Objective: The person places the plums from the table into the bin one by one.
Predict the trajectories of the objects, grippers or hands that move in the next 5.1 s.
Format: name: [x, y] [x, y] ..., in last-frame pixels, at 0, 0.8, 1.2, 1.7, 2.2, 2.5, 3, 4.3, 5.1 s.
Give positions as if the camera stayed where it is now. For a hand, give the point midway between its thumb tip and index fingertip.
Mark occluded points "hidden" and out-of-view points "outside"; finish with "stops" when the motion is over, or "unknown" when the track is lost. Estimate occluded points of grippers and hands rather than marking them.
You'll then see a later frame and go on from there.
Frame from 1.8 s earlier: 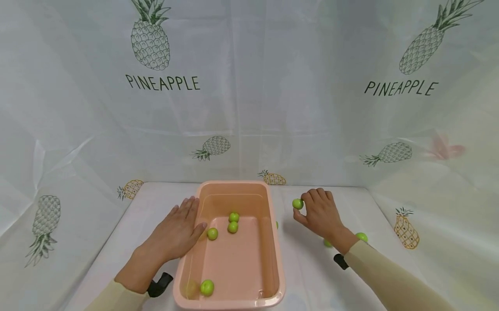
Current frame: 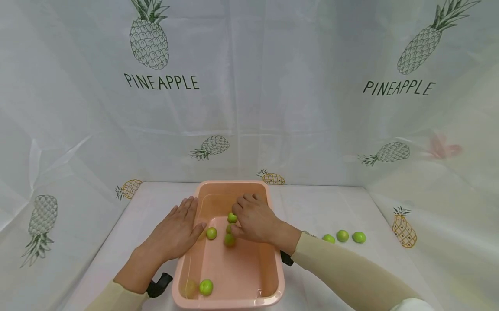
green plum: hidden hidden hidden [278, 221] [291, 209] [293, 207] [293, 202] [283, 192] [252, 194]
right hand: [235, 222] [279, 207] [275, 227] [282, 225] [297, 215] [299, 211] [299, 206] [288, 196] [256, 198]

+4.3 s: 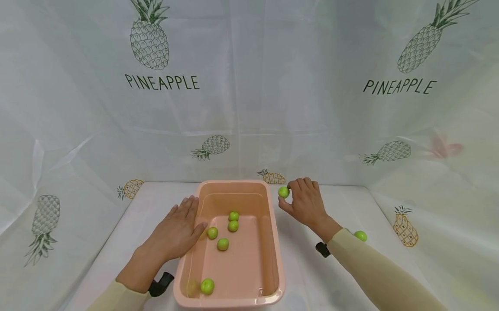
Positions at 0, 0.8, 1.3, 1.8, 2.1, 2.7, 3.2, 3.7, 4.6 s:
green plum: [284, 192] [252, 193] [238, 210] [238, 212] [235, 239] stops
right hand: [289, 195] [256, 197] [241, 214] [241, 216] [241, 214] [267, 205] [323, 218] [333, 237] [333, 237]

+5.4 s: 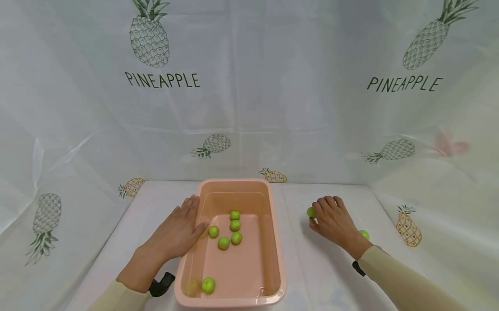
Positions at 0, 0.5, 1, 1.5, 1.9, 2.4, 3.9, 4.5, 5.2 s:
green plum: [312, 213] [302, 206] [291, 199] [269, 193] [252, 197] [250, 202] [244, 223] stops
right hand: [320, 216] [311, 210] [299, 201] [275, 195] [257, 201] [255, 207] [307, 200] [361, 225] [370, 241]

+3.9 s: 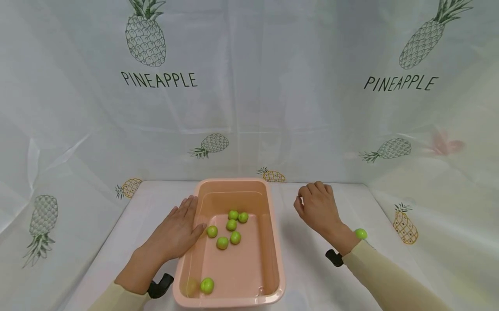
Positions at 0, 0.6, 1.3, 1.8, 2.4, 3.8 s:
green plum: [360, 234] [360, 234] [360, 234] [363, 231] [364, 225] [340, 215]
right hand: [305, 199] [359, 224] [368, 239] [374, 238] [373, 234] [347, 220]

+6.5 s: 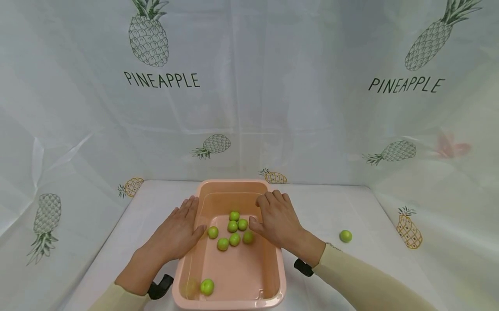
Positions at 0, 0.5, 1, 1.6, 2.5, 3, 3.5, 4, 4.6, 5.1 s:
green plum: [345, 236] [345, 236] [345, 236] [345, 236] [346, 235] [341, 232] [334, 229] [322, 227] [302, 225] [293, 223]
right hand: [258, 215] [272, 209] [326, 215] [352, 232] [353, 241] [349, 238] [340, 235] [329, 232] [308, 231] [299, 229]

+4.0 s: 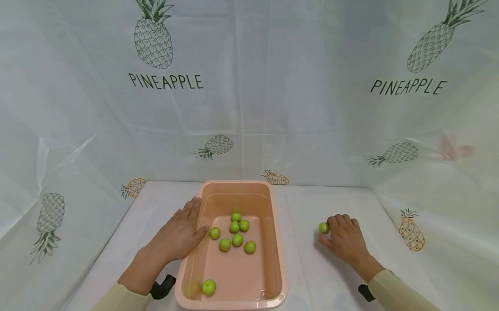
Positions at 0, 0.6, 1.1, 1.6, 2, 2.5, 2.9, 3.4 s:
green plum: [324, 228] [304, 227] [296, 224] [289, 210] [263, 211] [241, 231] [240, 242] [240, 242]
right hand: [331, 234] [310, 232] [301, 230] [295, 215] [267, 215] [244, 237] [242, 238] [249, 227]

